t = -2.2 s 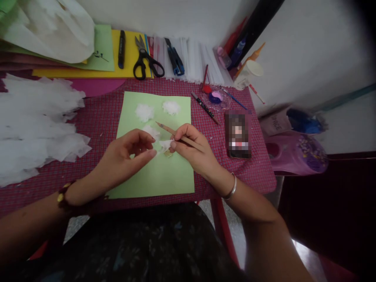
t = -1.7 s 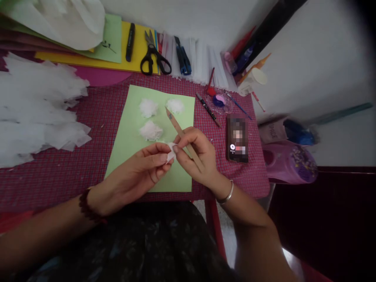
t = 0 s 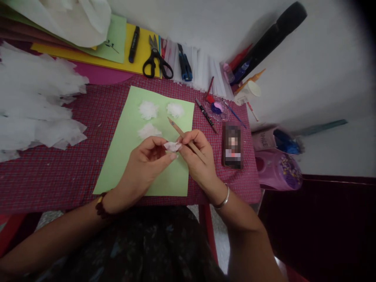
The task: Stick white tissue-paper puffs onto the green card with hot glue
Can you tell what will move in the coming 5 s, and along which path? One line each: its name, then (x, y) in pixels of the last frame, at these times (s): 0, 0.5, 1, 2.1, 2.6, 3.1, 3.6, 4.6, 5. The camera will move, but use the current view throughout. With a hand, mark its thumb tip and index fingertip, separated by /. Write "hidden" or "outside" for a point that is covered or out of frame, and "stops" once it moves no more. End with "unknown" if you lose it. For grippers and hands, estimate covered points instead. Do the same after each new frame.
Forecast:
pointed wooden stick: (187, 139) (183, 144) (200, 132) (199, 133) (194, 134) (193, 134) (196, 134) (191, 133) (194, 133)
small white tissue piece: (172, 146) (170, 151) (148, 137) (166, 150) (165, 150) (169, 148) (170, 149) (166, 148) (166, 149)
left hand: (178, 154)/(170, 148) (174, 153)/(170, 155) (150, 138)/(142, 141) (169, 146)/(165, 152) (165, 144)/(160, 151) (155, 146)/(149, 152) (156, 143)/(148, 148) (160, 148)/(157, 150) (166, 150)/(161, 152)
right hand: (176, 145)/(185, 144) (170, 152)/(179, 148) (197, 130)/(191, 130) (194, 124)/(194, 134) (188, 128)/(190, 135) (185, 127)/(186, 136) (193, 126)/(190, 135) (185, 126)/(186, 134) (194, 120)/(190, 131)

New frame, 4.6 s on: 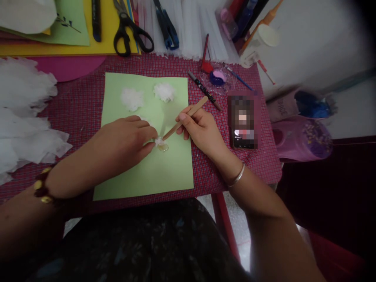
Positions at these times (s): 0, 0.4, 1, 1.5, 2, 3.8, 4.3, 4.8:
pointed wooden stick: (185, 118) (188, 116) (189, 119) (192, 115) (181, 126) (184, 127) (180, 130) (198, 128)
small white tissue piece: hidden hidden hidden hidden hidden hidden (150, 150) (161, 144)
left hand: (153, 142)/(152, 145) (161, 143)/(157, 145) (159, 140)/(155, 145) (149, 127)/(157, 130) (147, 122)/(152, 124) unknown
right hand: (176, 110)/(179, 121) (185, 101)/(184, 115) (183, 105)/(183, 118) (188, 102)/(184, 116) (172, 123)/(172, 131) (177, 120)/(176, 128) (171, 127)/(173, 135) (192, 120)/(186, 130)

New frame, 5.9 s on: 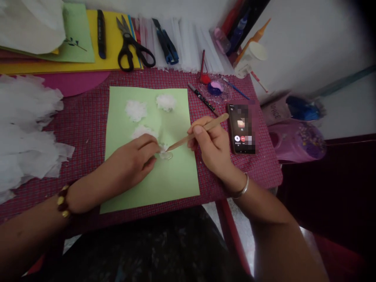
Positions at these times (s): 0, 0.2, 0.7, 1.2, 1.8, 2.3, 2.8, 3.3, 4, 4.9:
pointed wooden stick: (197, 133) (200, 128) (192, 131) (186, 131) (233, 95) (202, 119) (202, 120) (202, 121) (214, 131) (186, 147)
small white tissue piece: hidden hidden hidden hidden hidden (63, 154) (69, 149) (97, 139) (168, 150) (164, 154)
left hand: (156, 157)/(159, 156) (160, 159)/(160, 159) (159, 151)/(161, 154) (150, 152)/(163, 157) (159, 164)/(158, 163) (49, 162)/(70, 148) (63, 151)/(70, 149) (97, 136)/(96, 140) (166, 151)/(169, 153) (158, 143)/(164, 145)
right hand: (194, 125)/(189, 135) (197, 117)/(194, 128) (187, 122)/(185, 133) (183, 121)/(182, 131) (243, 95)/(234, 101) (204, 110)/(201, 115) (203, 111)/(202, 115) (205, 110)/(201, 116) (210, 124)/(201, 135) (177, 149)/(174, 155)

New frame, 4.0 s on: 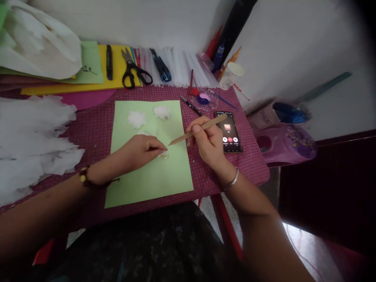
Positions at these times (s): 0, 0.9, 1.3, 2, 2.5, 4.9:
pointed wooden stick: (197, 131) (178, 146) (200, 124) (184, 134) (192, 144) (192, 155)
small white tissue piece: hidden hidden hidden (74, 159) (74, 152) (139, 146)
left hand: (163, 152)/(165, 154) (156, 145)/(161, 147) (127, 164)/(136, 160) (63, 169)/(72, 160) (70, 158)/(77, 159) (138, 146)/(139, 149)
right hand: (194, 126)/(188, 135) (170, 147)/(168, 153) (198, 116)/(195, 127) (180, 130)/(181, 134) (188, 140)/(189, 145) (191, 151)/(188, 153)

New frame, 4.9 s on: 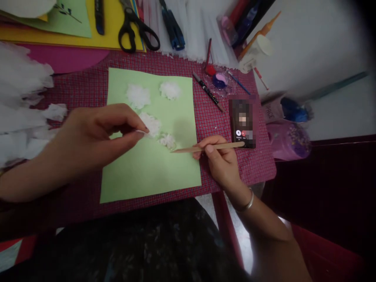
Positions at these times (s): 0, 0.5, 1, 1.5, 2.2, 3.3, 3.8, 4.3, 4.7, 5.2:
pointed wooden stick: (207, 148) (202, 134) (200, 129) (207, 129) (195, 166) (205, 120) (202, 119) (206, 125) (199, 126) (194, 126)
small white tissue piece: (143, 132) (142, 140) (146, 145) (164, 143) (167, 141) hidden hidden hidden hidden hidden
small white tissue piece: hidden hidden hidden hidden hidden hidden (54, 138) (142, 123) (149, 123) (153, 126)
left hand: (142, 131)/(142, 135) (145, 141)/(144, 145) (146, 146)/(147, 151) (160, 147)/(161, 145) (161, 143)/(162, 143) (91, 141)/(92, 144) (68, 141)/(52, 136) (137, 123)/(129, 126) (148, 121)/(143, 125) (154, 128)/(148, 130)
right hand: (207, 143)/(202, 145) (198, 127)/(196, 134) (193, 123)/(191, 129) (204, 119)/(202, 127) (187, 164)/(179, 162) (205, 114)/(200, 121) (201, 114)/(196, 120) (204, 115)/(199, 125) (195, 119)/(190, 129) (188, 120)/(185, 127)

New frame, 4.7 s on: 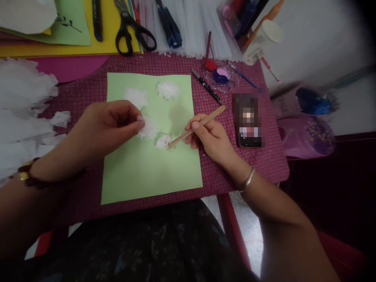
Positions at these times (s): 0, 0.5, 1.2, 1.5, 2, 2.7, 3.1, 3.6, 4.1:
pointed wooden stick: (196, 127) (192, 126) (213, 126) (205, 133) (186, 152) (205, 122) (212, 114) (170, 115) (174, 119)
small white tissue piece: (145, 125) (149, 128) (170, 145) (170, 145) (165, 141) hidden hidden hidden hidden
small white tissue piece: (61, 119) (61, 119) (61, 119) (61, 119) (61, 119) (61, 119) (62, 110) (151, 130) (157, 128)
left hand: (144, 123)/(139, 128) (149, 130)/(145, 132) (168, 139)/(168, 144) (168, 138)/(167, 143) (157, 172)/(162, 174) (106, 152)/(109, 156) (58, 108)/(59, 117) (151, 128)/(147, 139) unknown
right hand: (191, 120)/(187, 130) (184, 121)/(183, 128) (208, 118)/(202, 128) (194, 132)/(190, 141) (184, 153)/(178, 155) (203, 115)/(200, 121) (210, 110)/(204, 115) (138, 127)/(158, 124) (148, 124)/(167, 128)

